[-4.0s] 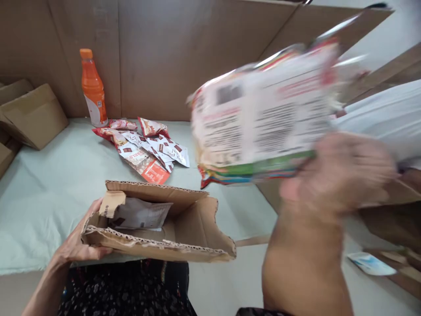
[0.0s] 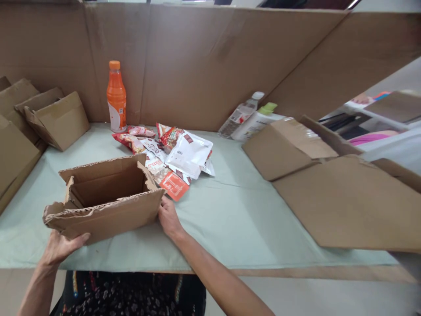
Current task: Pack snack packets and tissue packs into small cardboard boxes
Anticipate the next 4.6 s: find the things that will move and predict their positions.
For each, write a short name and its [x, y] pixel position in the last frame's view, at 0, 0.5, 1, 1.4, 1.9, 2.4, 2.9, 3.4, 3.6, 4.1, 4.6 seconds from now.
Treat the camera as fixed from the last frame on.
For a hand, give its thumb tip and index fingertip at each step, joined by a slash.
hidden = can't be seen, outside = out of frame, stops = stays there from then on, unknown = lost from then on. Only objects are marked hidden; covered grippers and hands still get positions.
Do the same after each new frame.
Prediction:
torn-edged cardboard box: [105, 200] [115, 196] [116, 190] [116, 188] [116, 183] [98, 166] [81, 167] [17, 172] [29, 167] stops
plain open cardboard box: [349, 202] [349, 202] [349, 202] [349, 202] [349, 202] [349, 202] [349, 202] [349, 202] [349, 202] [349, 202] outside
left hand: [86, 229]/[78, 217] [95, 223]/[89, 215] [99, 218]/[87, 203] [99, 217]/[84, 199] [102, 211]/[89, 194] [94, 194]/[72, 177] [79, 194]/[55, 181] [53, 208]/[27, 199] [74, 217]/[48, 207] [155, 242]/[168, 228] [163, 252]/[177, 235]
right hand: [148, 198]/[142, 195] [156, 195]/[148, 196] [153, 188]/[149, 196] [154, 189]/[146, 191] [159, 188]/[152, 185] [154, 193]/[155, 183] [153, 195]/[152, 188] [150, 196]/[147, 192] [146, 196]/[142, 196] [280, 169]/[281, 161] [384, 215]/[405, 229]

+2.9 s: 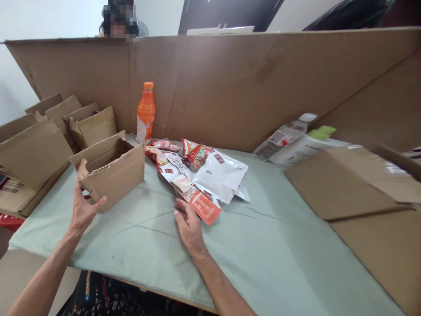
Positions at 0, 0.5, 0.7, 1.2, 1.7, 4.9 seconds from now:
torn-edged cardboard box: [109, 170] [59, 168] [83, 163] stops
plain open cardboard box: [385, 255] [385, 255] [385, 255] [385, 255] outside [114, 127]
left hand: [104, 196]/[85, 180] [80, 204]/[61, 193] [96, 216]/[76, 202] [173, 260]/[189, 248] [181, 273]/[199, 258] [133, 176]/[119, 160]
right hand: [175, 209]/[174, 201] [172, 209]/[168, 204] [168, 208]/[163, 207] [346, 205]/[349, 196] outside unknown

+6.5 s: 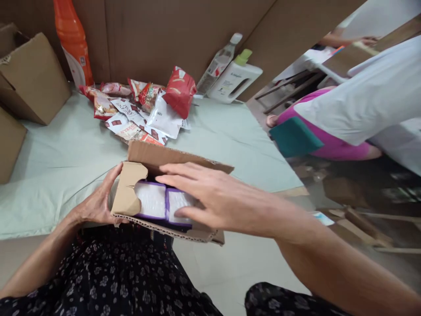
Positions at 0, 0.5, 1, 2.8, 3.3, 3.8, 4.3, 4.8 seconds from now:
small taped cardboard box: [171, 195] [166, 208] [167, 201] [119, 164] [114, 171] [115, 171] [119, 173] [119, 173]
red snack bag: [180, 91] [180, 91] [180, 91] [180, 91] [180, 91] [202, 120] [240, 175] [135, 303]
purple tissue pack: [151, 200] [176, 186] [120, 111] stops
purple tissue pack: [180, 208] [174, 208] [167, 208] [156, 98] stops
left hand: [128, 224]/[121, 163] [126, 230]/[115, 168] [126, 228]/[112, 168] [95, 188]/[85, 171] [93, 195]/[84, 203] [92, 194]/[84, 202] [77, 236]/[43, 219] [117, 283]/[121, 226]
right hand: [173, 207]/[154, 186] [179, 200]/[153, 168] [173, 215]/[150, 203] [155, 174]/[147, 174] [179, 138]/[184, 123] [211, 131]/[208, 130] [273, 187]/[271, 182] [193, 251]/[178, 233]

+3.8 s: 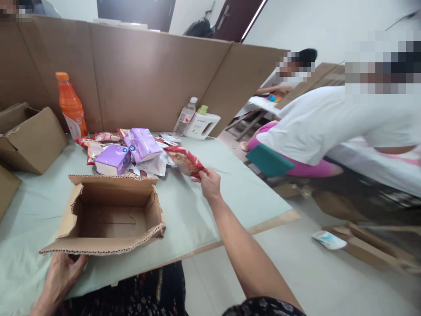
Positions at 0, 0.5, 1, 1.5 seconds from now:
small taped cardboard box: [111, 216] [115, 226] stops
red snack bag: [186, 162] [237, 242] hidden outside
left hand: [86, 246]/[77, 258] [66, 313]/[31, 293] outside/[118, 293] outside/[105, 295]
right hand: [196, 170]/[194, 168] [261, 229]/[259, 222] outside/[182, 296] outside/[136, 282]

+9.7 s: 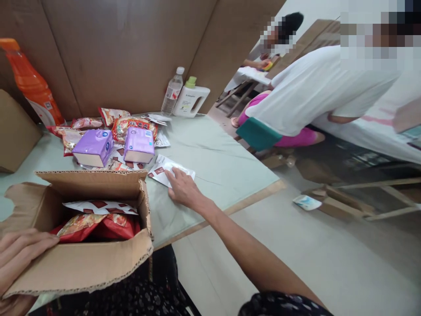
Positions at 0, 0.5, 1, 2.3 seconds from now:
small taped cardboard box: hidden [93, 230] [94, 230] [90, 221]
white pouch with brown label: [170, 171] [182, 175] hidden [87, 213]
right hand: [173, 188]/[167, 172] [193, 181]/[186, 177] unknown

